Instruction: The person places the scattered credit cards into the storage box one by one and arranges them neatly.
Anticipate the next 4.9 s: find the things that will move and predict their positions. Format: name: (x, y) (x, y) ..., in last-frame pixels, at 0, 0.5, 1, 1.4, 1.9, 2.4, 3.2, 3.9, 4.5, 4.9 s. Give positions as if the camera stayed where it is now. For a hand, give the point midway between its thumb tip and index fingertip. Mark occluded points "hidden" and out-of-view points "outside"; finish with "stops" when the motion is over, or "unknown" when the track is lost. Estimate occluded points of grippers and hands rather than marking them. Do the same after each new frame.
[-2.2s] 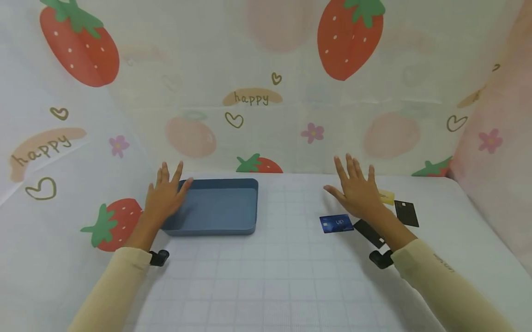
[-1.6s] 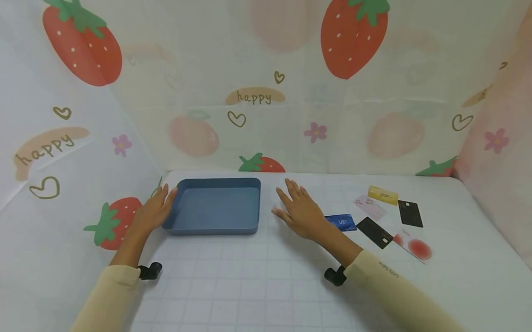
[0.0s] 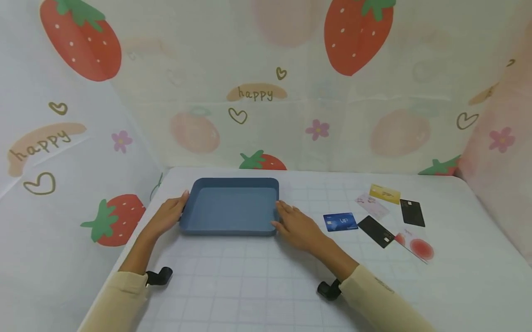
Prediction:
blue plastic tray: (231, 207) (250, 207) (265, 208) (276, 207) stops
left hand: (191, 193) (208, 197) (222, 197) (231, 196) (233, 192) stops
right hand: (271, 210) (289, 211) (305, 212) (314, 212) (320, 209) (335, 215) (335, 221) (336, 219) (342, 215) (343, 214)

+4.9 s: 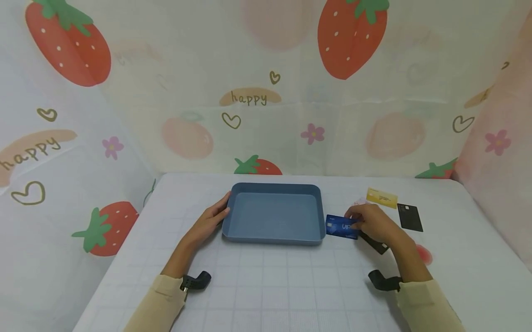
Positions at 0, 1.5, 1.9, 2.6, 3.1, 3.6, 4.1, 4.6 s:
blue credit card: (342, 227) (353, 212) (354, 209) (344, 208) (327, 210) (315, 212) (304, 211) (290, 208)
right hand: (340, 219) (351, 205) (352, 201) (345, 198) (331, 200) (322, 203) (313, 201) (300, 194)

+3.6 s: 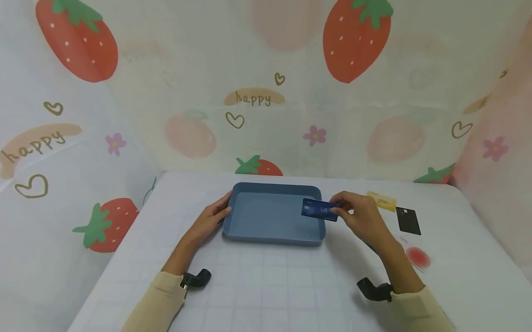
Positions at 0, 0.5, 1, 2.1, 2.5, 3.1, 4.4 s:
blue credit card: (320, 209) (311, 208) (300, 203) (280, 192) (276, 192) (267, 196) (255, 201)
right hand: (323, 204) (313, 201) (301, 194) (280, 185) (275, 184) (268, 187) (260, 191)

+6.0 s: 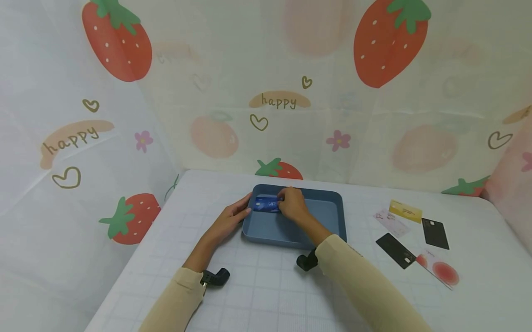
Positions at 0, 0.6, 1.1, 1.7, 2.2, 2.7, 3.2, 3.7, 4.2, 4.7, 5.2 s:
right hand: (274, 197) (279, 196) (283, 199) (296, 207) (315, 215) (340, 221) (362, 223) (373, 229) (381, 237) (387, 245) (387, 247)

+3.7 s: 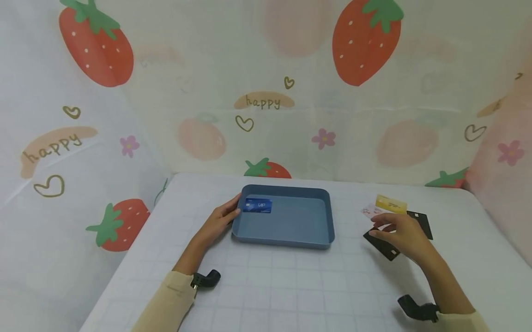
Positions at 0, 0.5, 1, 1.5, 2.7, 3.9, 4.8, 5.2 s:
black credit card: (382, 244) (382, 244) (380, 242) (379, 243) (379, 241) (376, 228) (372, 215) (364, 213)
right hand: (360, 224) (369, 231) (374, 239) (374, 241) (375, 242) (371, 227) (368, 213) (362, 209)

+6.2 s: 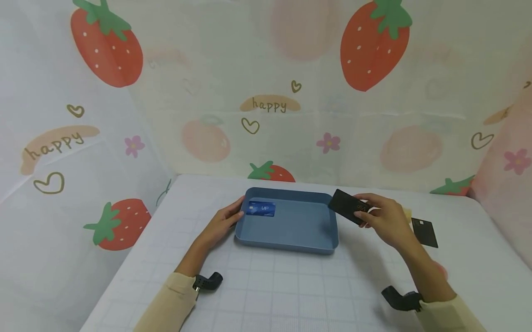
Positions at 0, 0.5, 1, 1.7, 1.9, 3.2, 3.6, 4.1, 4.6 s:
black credit card: (349, 207) (333, 203) (320, 203) (308, 206) (306, 208) (294, 211) (292, 211) stops
right hand: (345, 203) (332, 199) (318, 198) (306, 198) (304, 199) (296, 202) (293, 203) stops

